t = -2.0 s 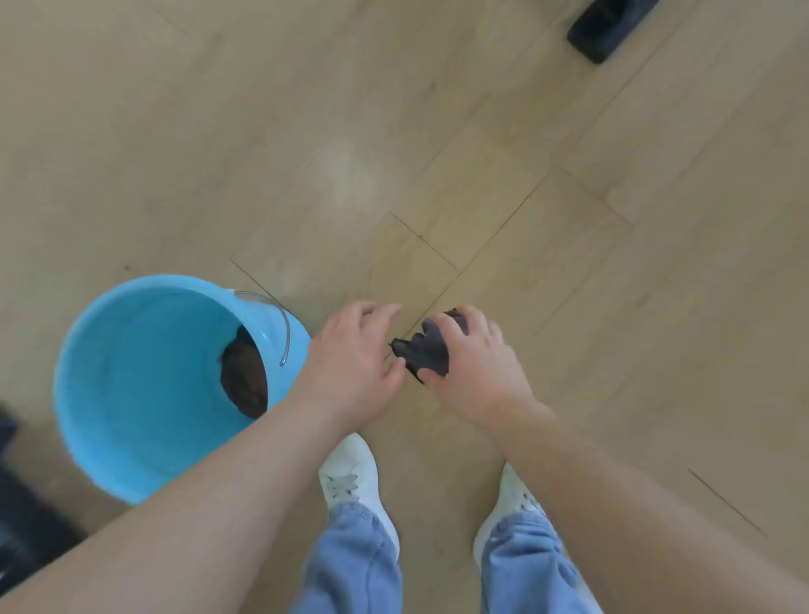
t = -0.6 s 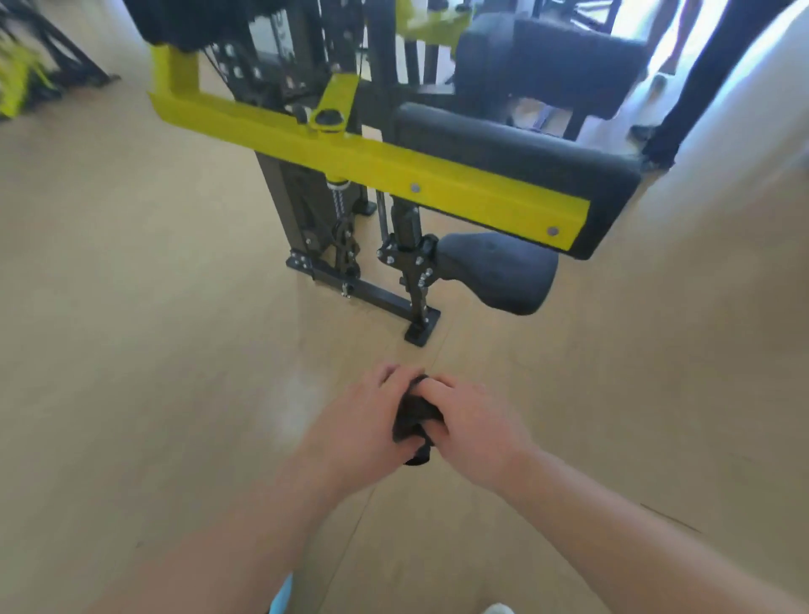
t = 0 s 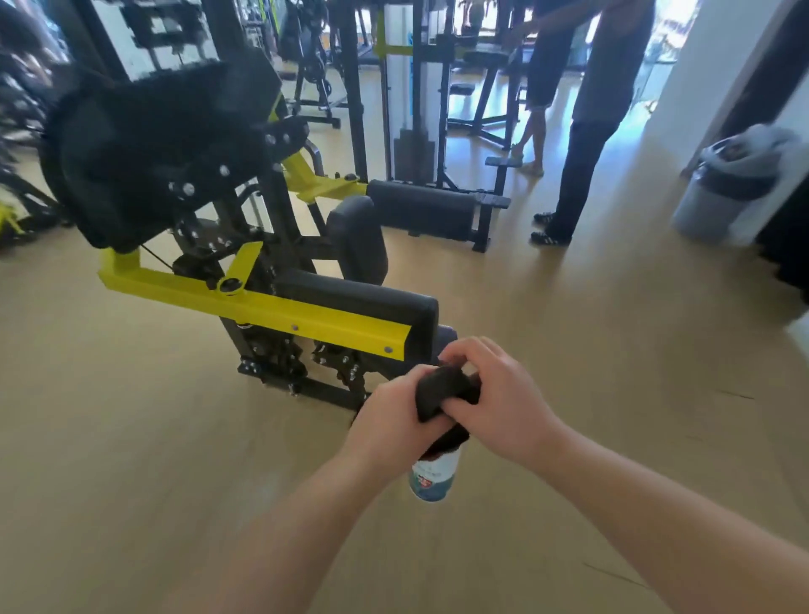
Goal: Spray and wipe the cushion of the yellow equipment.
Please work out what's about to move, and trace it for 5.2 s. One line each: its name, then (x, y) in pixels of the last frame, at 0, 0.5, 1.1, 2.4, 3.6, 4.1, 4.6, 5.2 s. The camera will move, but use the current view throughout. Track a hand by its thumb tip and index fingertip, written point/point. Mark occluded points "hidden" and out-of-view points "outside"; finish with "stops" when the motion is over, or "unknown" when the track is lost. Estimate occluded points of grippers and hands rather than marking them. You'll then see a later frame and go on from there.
dark cleaning cloth: (441, 399) (530, 295) (511, 215) (411, 213) (412, 220) (409, 213) (400, 209) (436, 191)
white spray bottle with teal label: (435, 468) (550, 368) (567, 263) (447, 226) (472, 242) (460, 228) (448, 218) (506, 207)
left hand: (457, 414)/(453, 379) (537, 278)/(527, 274) (497, 187)/(499, 204) (400, 202)/(394, 206) (407, 217)/(397, 218) (405, 213)/(395, 212) (401, 214)/(389, 206) (436, 195)/(426, 185)
right hand: (448, 405)/(439, 367) (535, 363)/(535, 296) (545, 263)/(552, 244) (424, 197)/(429, 190) (442, 222)/(446, 224) (428, 213)/(430, 210) (416, 203)/(419, 202) (469, 191)/(467, 194)

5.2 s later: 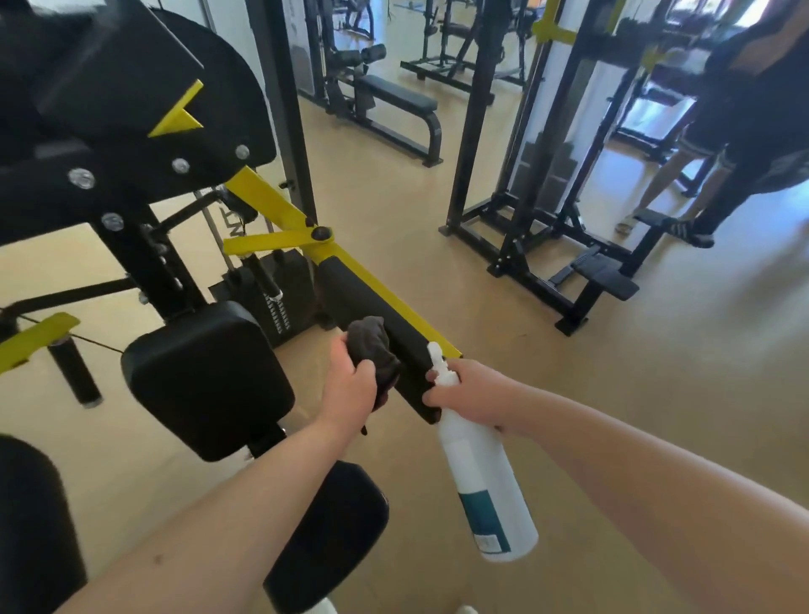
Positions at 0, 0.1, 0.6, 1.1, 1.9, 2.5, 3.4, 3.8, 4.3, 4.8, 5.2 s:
dark cleaning cloth: (373, 354) (387, 360) (468, 413) (449, 391) (435, 383) (433, 363) (345, 292) (405, 363) (391, 339) (346, 294) (393, 350)
white spray bottle with teal label: (480, 468) (510, 474) (543, 444) (515, 411) (497, 402) (505, 373) (414, 308) (440, 330) (453, 330) (434, 317) (457, 343)
left hand: (366, 365)/(362, 335) (383, 372)/(377, 342) (453, 380)/(463, 363) (409, 351)/(436, 326) (418, 375)/(425, 351) (434, 361)/(423, 326) (346, 278)/(320, 257) (400, 354)/(369, 317) (407, 321)/(361, 294) (366, 280)/(334, 257) (408, 332)/(370, 305)
right hand: (424, 395)/(431, 385) (447, 403)/(457, 399) (486, 391)/(478, 374) (465, 365)/(453, 341) (454, 360)/(446, 328) (460, 340)/(437, 304) (385, 294)/(361, 265) (423, 321)/(387, 299) (408, 313)/(387, 285) (397, 299)/(381, 271) (415, 324)/(394, 297)

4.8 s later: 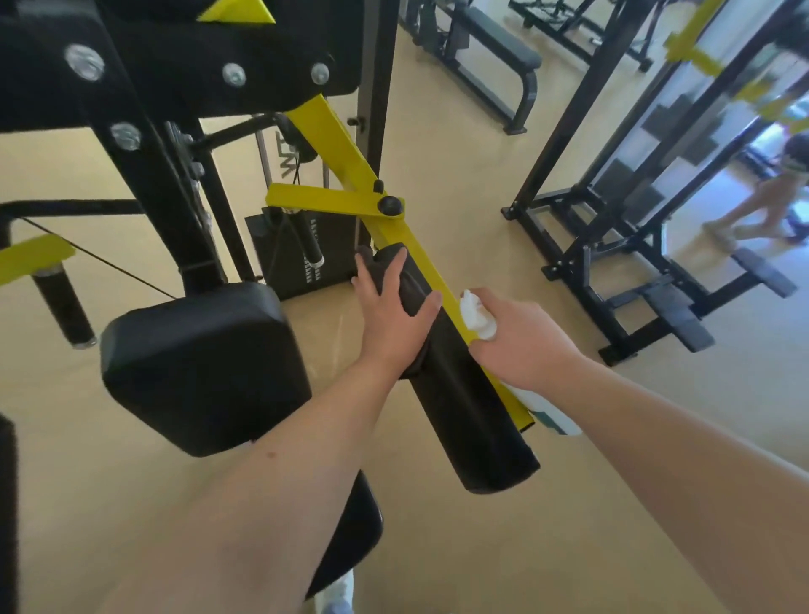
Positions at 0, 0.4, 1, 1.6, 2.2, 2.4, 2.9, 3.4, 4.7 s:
dark cleaning cloth: (407, 301) (453, 400) (474, 458) (401, 331) (498, 466) (496, 456) (429, 316) (432, 326) (412, 316)
white spray bottle with teal label: (521, 375) (548, 428) (569, 452) (510, 371) (595, 471) (608, 461) (544, 383) (589, 412) (534, 385)
left hand: (438, 292)/(404, 249) (481, 385)/(437, 330) (482, 427)/(452, 384) (393, 278)/(364, 253) (523, 451)/(478, 391) (536, 457)/(497, 392) (452, 289)/(409, 242) (455, 297)/(445, 256) (410, 259)/(369, 230)
right hand: (477, 335)/(463, 289) (496, 383)/(476, 335) (513, 412)/(477, 366) (464, 336)/(443, 291) (529, 417)/(503, 361) (539, 406)/(512, 349) (492, 338)/(478, 292) (539, 359)/(524, 309) (483, 347)/(474, 325)

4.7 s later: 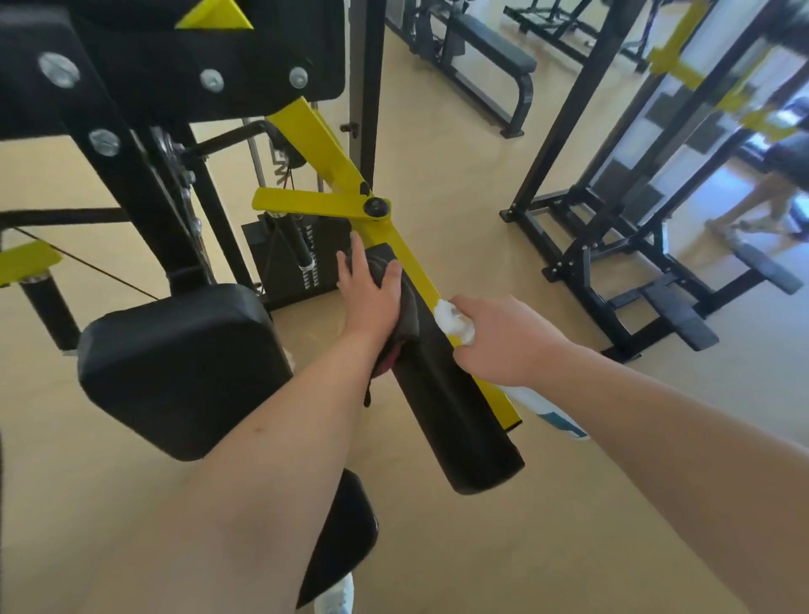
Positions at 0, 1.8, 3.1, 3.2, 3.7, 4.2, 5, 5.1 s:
dark cleaning cloth: (397, 317) (120, 549) outside outside outside outside outside outside
white spray bottle with teal label: (516, 382) (254, 608) outside outside (185, 538) (201, 546) (247, 523) (239, 530)
left hand: (393, 260)/(353, 232) outside/(25, 443) outside outside outside outside outside outside
right hand: (464, 345)/(455, 323) (141, 575)/(99, 535) outside outside (58, 532)/(71, 487) outside/(25, 583) (104, 600)/(93, 570) (96, 595)/(87, 564)

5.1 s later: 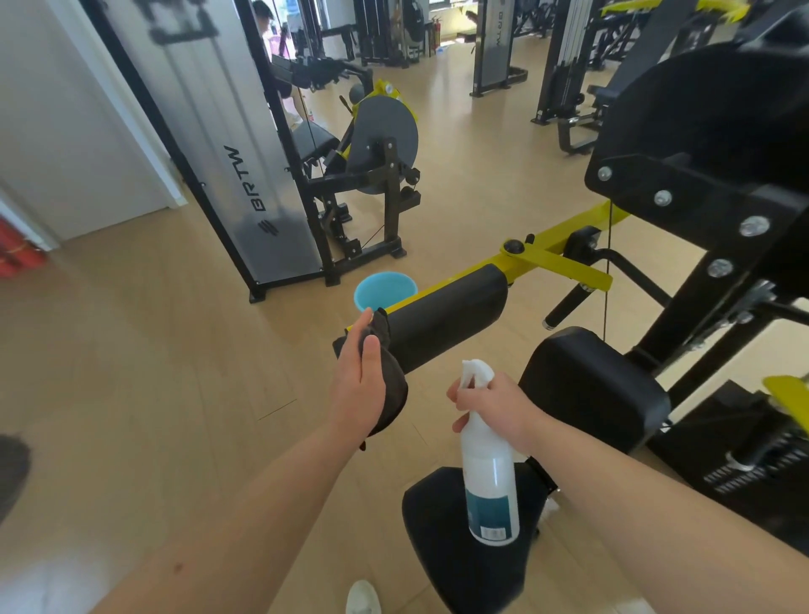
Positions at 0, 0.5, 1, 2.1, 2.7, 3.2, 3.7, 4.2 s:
dark cleaning cloth: (391, 377) (374, 360) (384, 353) (441, 318) (480, 299) (422, 331) (454, 309) (467, 300)
white spray bottle with teal label: (487, 465) (480, 442) (472, 414) (469, 403) (480, 404) (469, 417) (493, 421) (487, 419)
left hand: (368, 337)/(367, 311) (393, 353)/(373, 309) (408, 356)/(414, 294) (445, 332)/(475, 287) (498, 293)/(521, 273) (419, 364)/(460, 335) (453, 346)/(496, 317) (478, 334)/(506, 312)
right hand: (450, 397)/(459, 388) (449, 375)/(465, 363) (451, 355)/(458, 351) (479, 354)/(478, 341) (494, 361)/(494, 343) (472, 364)/(468, 348) (495, 373)/(493, 356) (502, 370)/(501, 355)

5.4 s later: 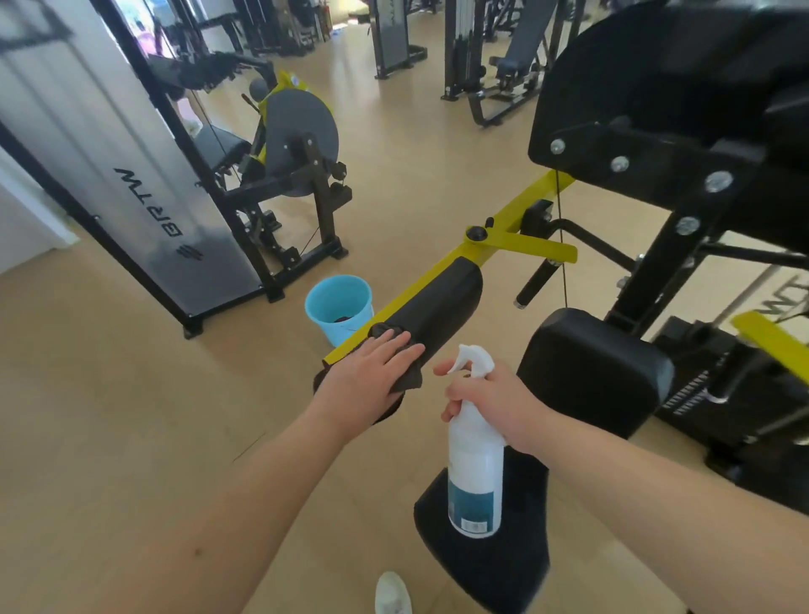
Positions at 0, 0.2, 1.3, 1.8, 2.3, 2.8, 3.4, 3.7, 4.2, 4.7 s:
dark cleaning cloth: (397, 370) (428, 358) (493, 401) (478, 431) (457, 402) (516, 397) (558, 383) (583, 394) (649, 419) (601, 390)
white spray bottle with teal label: (475, 452) (504, 451) (533, 512) (534, 597) (493, 580) (522, 585) (554, 516) (594, 525) (637, 544) (595, 511)
left hand: (400, 388)/(415, 345) (437, 371)/(451, 331) (510, 391)/(520, 343) (492, 427)/(505, 370) (476, 399)/(487, 348) (532, 401)/(556, 345) (564, 383)/(620, 325) (600, 398)/(658, 338) (654, 422)/(717, 405) (610, 386)/(632, 332)
right hand: (447, 391)/(437, 375) (477, 389)/(468, 372) (555, 425)/(564, 436) (534, 480)/(546, 484) (510, 473)/(517, 486) (556, 480)/(566, 504) (583, 430)/(593, 437) (623, 443)/(641, 457) (678, 463)/(681, 465) (634, 436)/(656, 443)

